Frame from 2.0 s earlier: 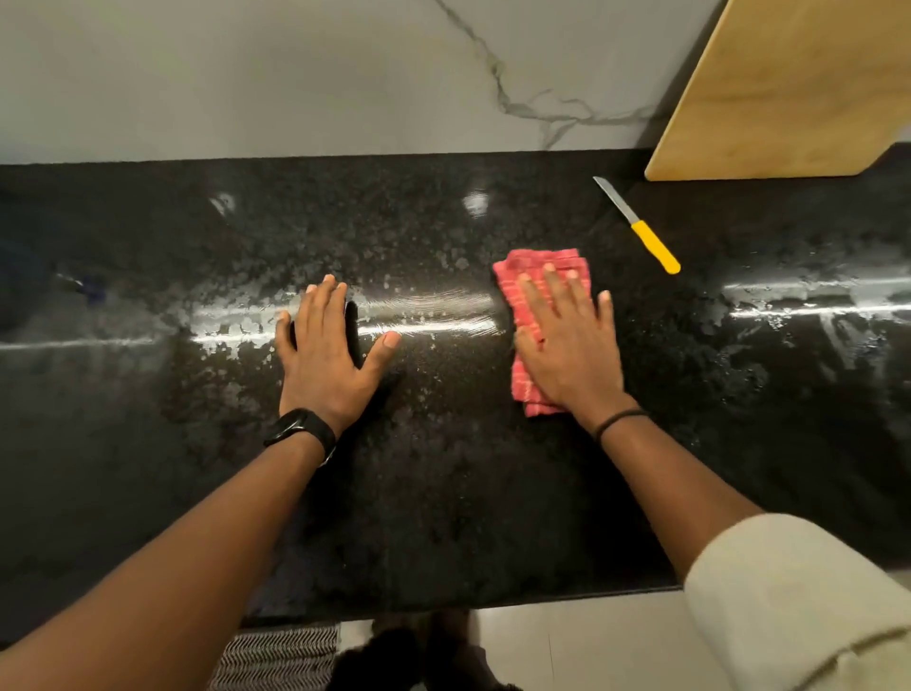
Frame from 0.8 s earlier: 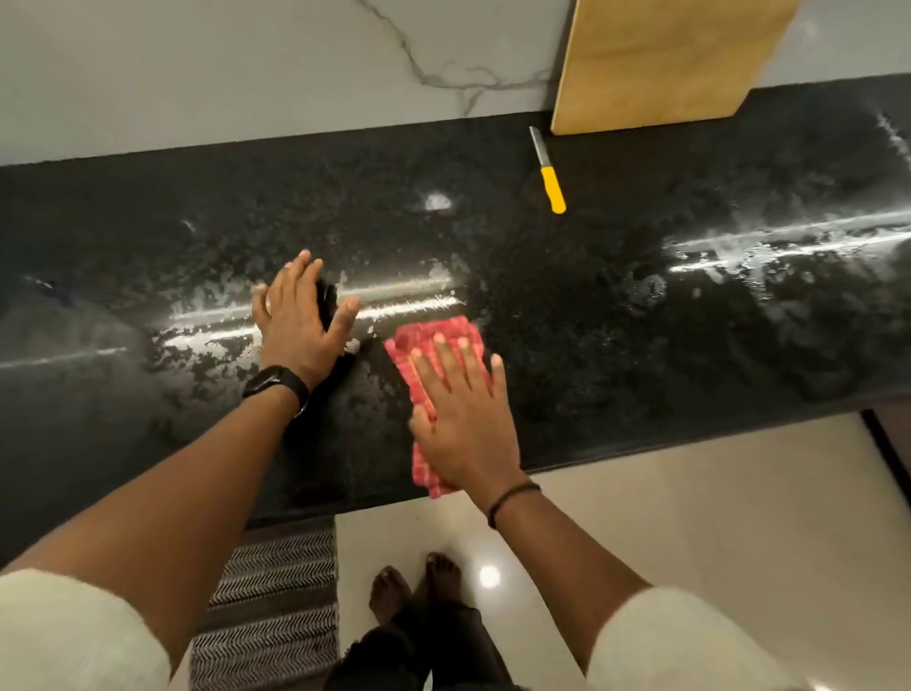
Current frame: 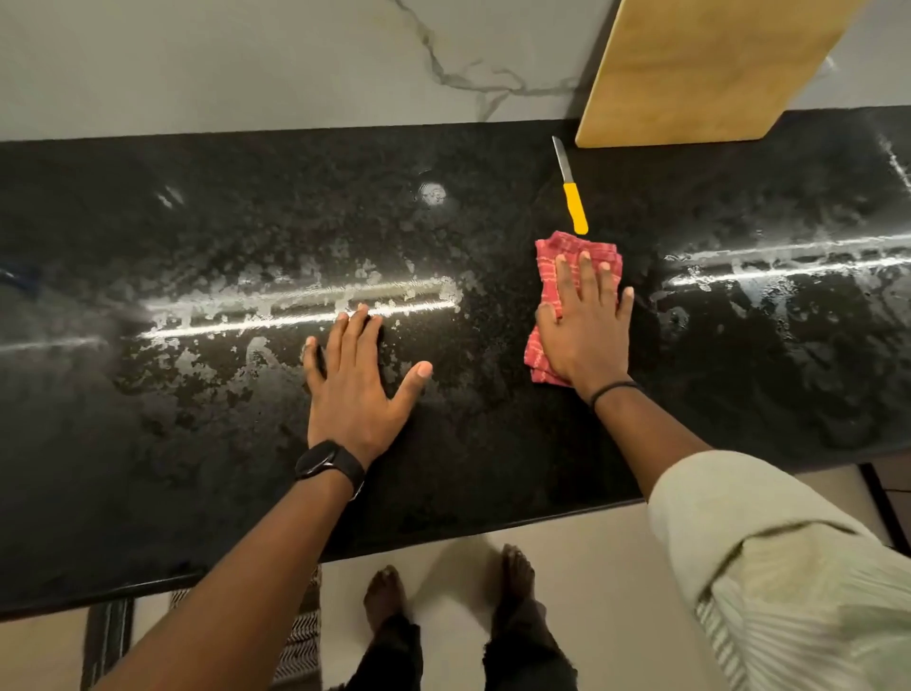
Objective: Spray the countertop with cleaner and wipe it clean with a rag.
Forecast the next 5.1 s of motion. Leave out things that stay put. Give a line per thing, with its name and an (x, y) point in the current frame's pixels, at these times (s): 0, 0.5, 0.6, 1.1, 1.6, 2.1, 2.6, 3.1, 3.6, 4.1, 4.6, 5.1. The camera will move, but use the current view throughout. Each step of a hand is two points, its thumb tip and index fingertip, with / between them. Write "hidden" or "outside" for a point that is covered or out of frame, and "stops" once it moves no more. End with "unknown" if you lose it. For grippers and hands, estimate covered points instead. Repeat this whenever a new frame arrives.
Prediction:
red checked rag: (574, 306) (489, 439) (550, 468) (709, 346) (602, 209) (515, 172) (608, 328) (646, 217) (580, 294) (689, 352) (623, 286) (669, 424)
yellow-handled knife: (571, 187) (571, 187) (571, 187) (571, 187) (565, 184) (478, 170) stops
left hand: (420, 360)/(375, 318) (451, 357)/(410, 324) (504, 349)/(458, 317) (573, 325)/(508, 290) (579, 324)/(512, 289) (574, 319)/(505, 284) (576, 321)/(507, 289) (577, 320)/(511, 284) (568, 321)/(504, 290) (574, 320)/(509, 288) (575, 316)/(510, 284) (572, 320)/(515, 292)
right hand: (546, 311)/(565, 265) (486, 461)/(472, 398) (539, 489)/(523, 426) (687, 344)/(693, 294) (583, 213)/(589, 174) (499, 178)/(501, 142) (597, 333)/(587, 283) (623, 217)/(631, 181) (570, 297)/(564, 252) (665, 351)/(677, 303) (601, 288)/(610, 245) (660, 429)/(660, 369)

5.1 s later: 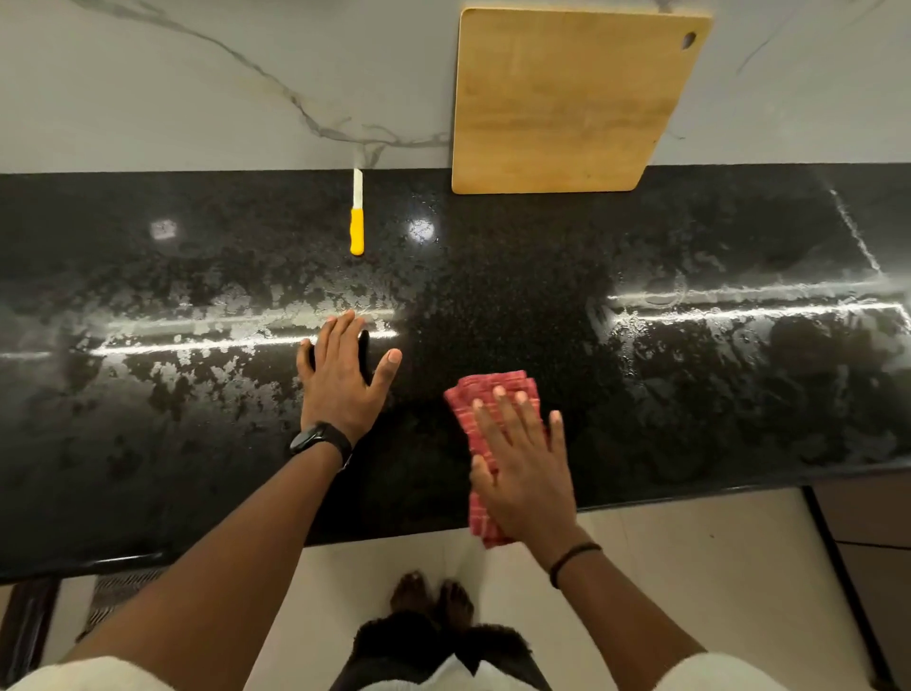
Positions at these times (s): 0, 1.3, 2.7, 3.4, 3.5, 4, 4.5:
red checked rag: (497, 453) (602, 385) (564, 347) (709, 379) (679, 338) (594, 378) (616, 242)
left hand: (390, 348)/(360, 321) (391, 346)/(368, 322) (515, 319)/(477, 285) (534, 333)/(486, 301) stops
right hand: (489, 457)/(493, 399) (577, 380)/(600, 344) (544, 349)/(554, 305) (682, 371)/(690, 328) (659, 336)/(668, 295) (592, 377)/(587, 330) (595, 242)/(603, 213)

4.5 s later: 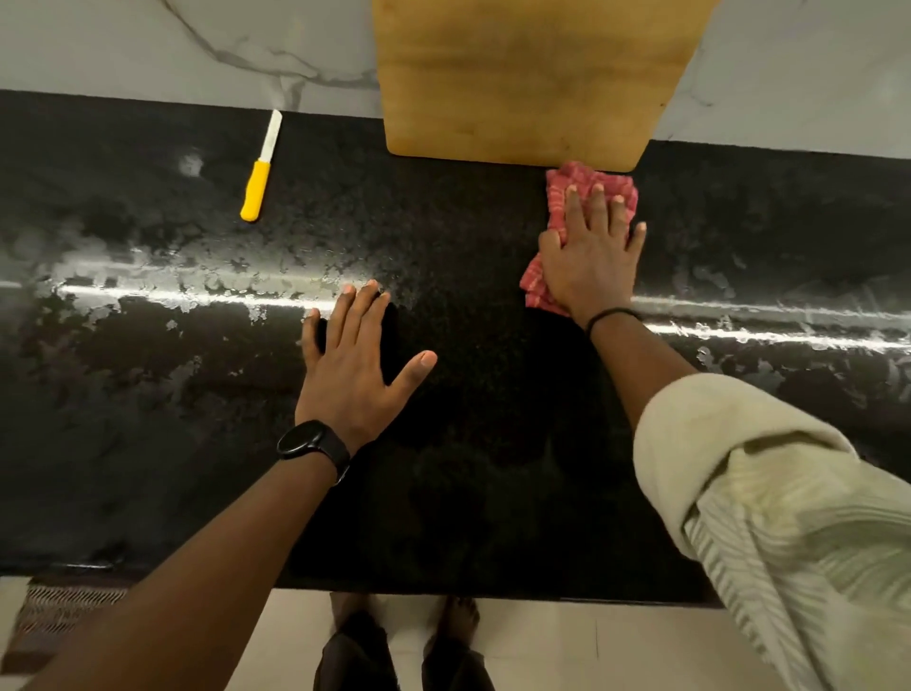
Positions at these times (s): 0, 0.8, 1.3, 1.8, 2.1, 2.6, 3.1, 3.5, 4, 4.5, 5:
red checked rag: (582, 238) (538, 290) (570, 425) (596, 534) (748, 465) (673, 430) (774, 367) (744, 237) (672, 199) (685, 327) (797, 444)
left hand: (424, 348)/(382, 295) (413, 345)/(362, 284) (414, 344)/(368, 287) (449, 375)/(426, 318) (563, 353)/(526, 301) (583, 344)/(530, 292) (631, 291)/(564, 250) (626, 290)/(563, 249) (622, 288)/(559, 247) (622, 290)/(563, 249) (630, 290)/(565, 249)
right hand: (552, 236)/(574, 197) (526, 295)/(520, 244) (527, 419)/(562, 365) (579, 547)/(580, 475) (723, 454)/(742, 394) (654, 430)/(661, 367) (752, 355)/(769, 304) (723, 229)/(733, 189) (654, 195)/(663, 155) (684, 331)/(673, 277) (769, 438)/(790, 379)

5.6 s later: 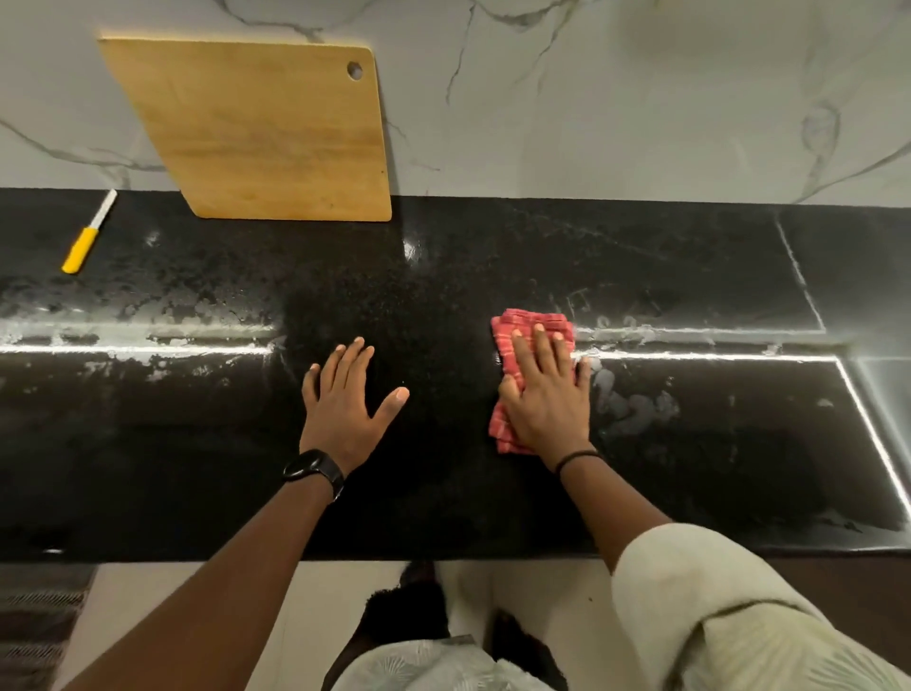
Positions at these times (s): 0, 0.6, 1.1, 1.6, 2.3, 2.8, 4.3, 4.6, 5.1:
red checked rag: (531, 380) (492, 454) (626, 504) (534, 428) (533, 493) (616, 431) (556, 247) (566, 334) (550, 292)
left hand: (397, 386)/(367, 348) (478, 453)/(438, 409) (484, 458)/(443, 411) (477, 456)/(439, 413) (481, 455)/(443, 412) (478, 410)/(443, 373) (467, 334)/(429, 305) stops
right hand: (511, 380)/(522, 337) (471, 456)/(474, 404) (594, 507)/(609, 453) (517, 430)/(516, 380) (507, 486)/(514, 430) (591, 427)/(612, 383) (542, 246)/(556, 222) (543, 326)/(570, 296) (541, 295)/(553, 264)

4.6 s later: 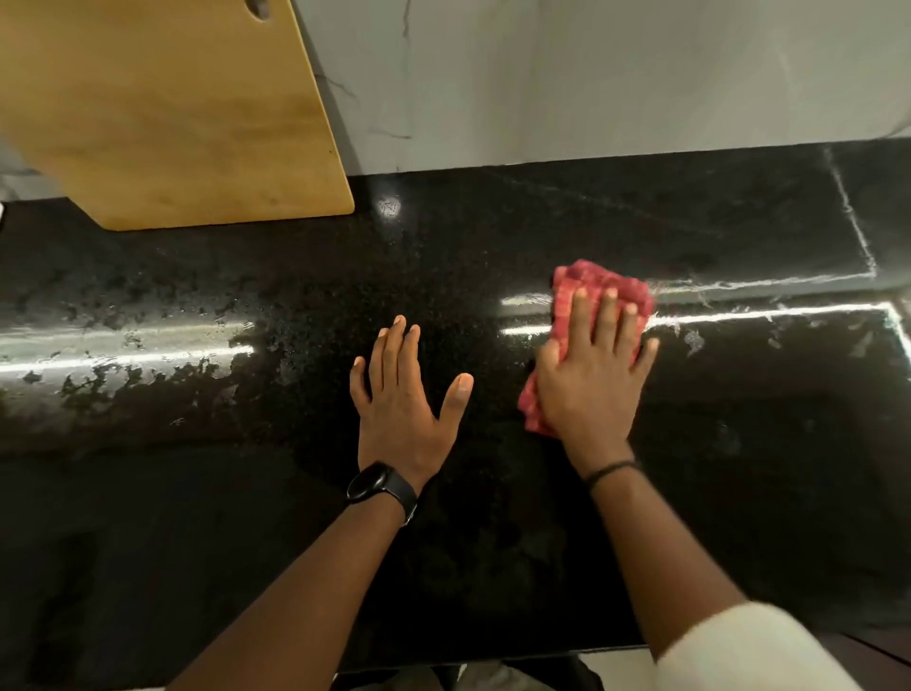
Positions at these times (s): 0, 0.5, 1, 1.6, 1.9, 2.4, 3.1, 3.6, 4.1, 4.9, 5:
red checked rag: (587, 348) (562, 289) (560, 486) (808, 566) (673, 566) (845, 532) (825, 428) (649, 341) (704, 255) (784, 274) (746, 316)
left hand: (461, 372)/(409, 329) (459, 366)/(410, 323) (459, 367)/(409, 327) (606, 471)/(552, 412) (616, 456)/(553, 399) (621, 460)/(557, 402) (608, 379)/(546, 331) (624, 322)/(557, 281) (623, 320)/(557, 280) (630, 322)/(556, 279) (633, 322)/(558, 279)
right hand: (556, 341)/(589, 295) (551, 297)/(564, 249) (525, 488)/(543, 418) (772, 559)/(807, 498) (641, 553)/(656, 481) (813, 526)/(838, 467) (795, 432)/(817, 378) (625, 340)/(636, 289) (681, 256)/(700, 217) (751, 273)/(773, 234) (722, 308)/(745, 265)

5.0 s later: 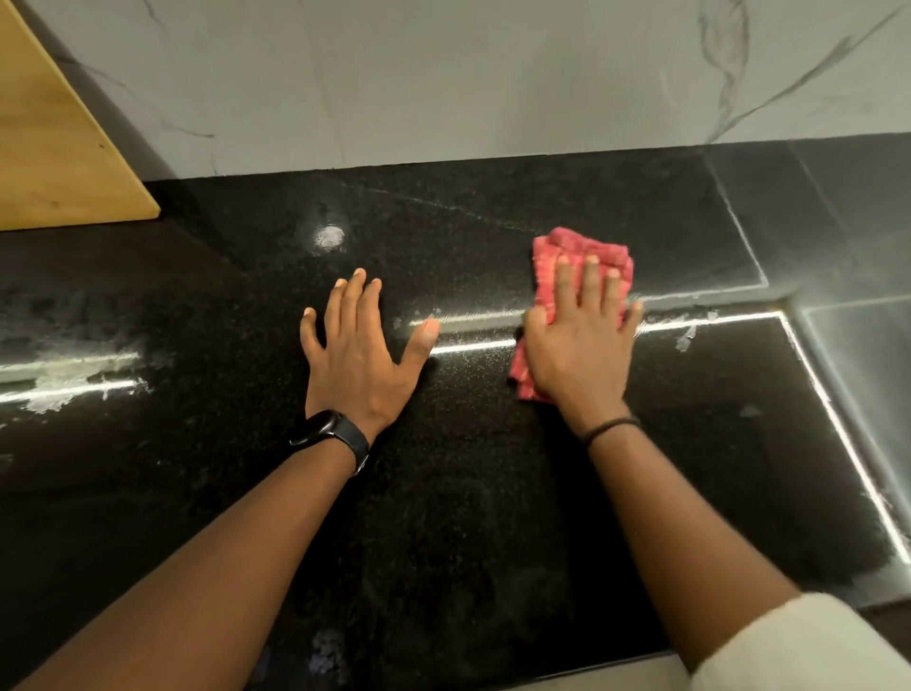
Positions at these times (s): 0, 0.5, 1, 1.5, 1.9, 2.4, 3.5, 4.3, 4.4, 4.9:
red checked rag: (572, 315) (595, 219) (533, 389) (735, 502) (574, 444) (662, 588) (711, 471) (881, 442) (890, 441) outside
left hand: (430, 320)/(372, 281) (424, 319)/(372, 281) (425, 319)/(377, 284) (432, 328)/(389, 288) (442, 335)/(407, 297) (531, 476)/(495, 404) (535, 459)/(488, 388) (665, 413)/(602, 341) (683, 370)/(618, 307) (682, 338)/(614, 283)
right hand: (543, 306)/(571, 264) (575, 223)/(590, 186) (497, 388)/(518, 326) (692, 497)/(733, 445) (551, 442)/(576, 379) (622, 577)/(672, 513) (692, 460)/(712, 393) (844, 430)/(873, 381) (864, 431)/(892, 384) (872, 456)/(903, 404)

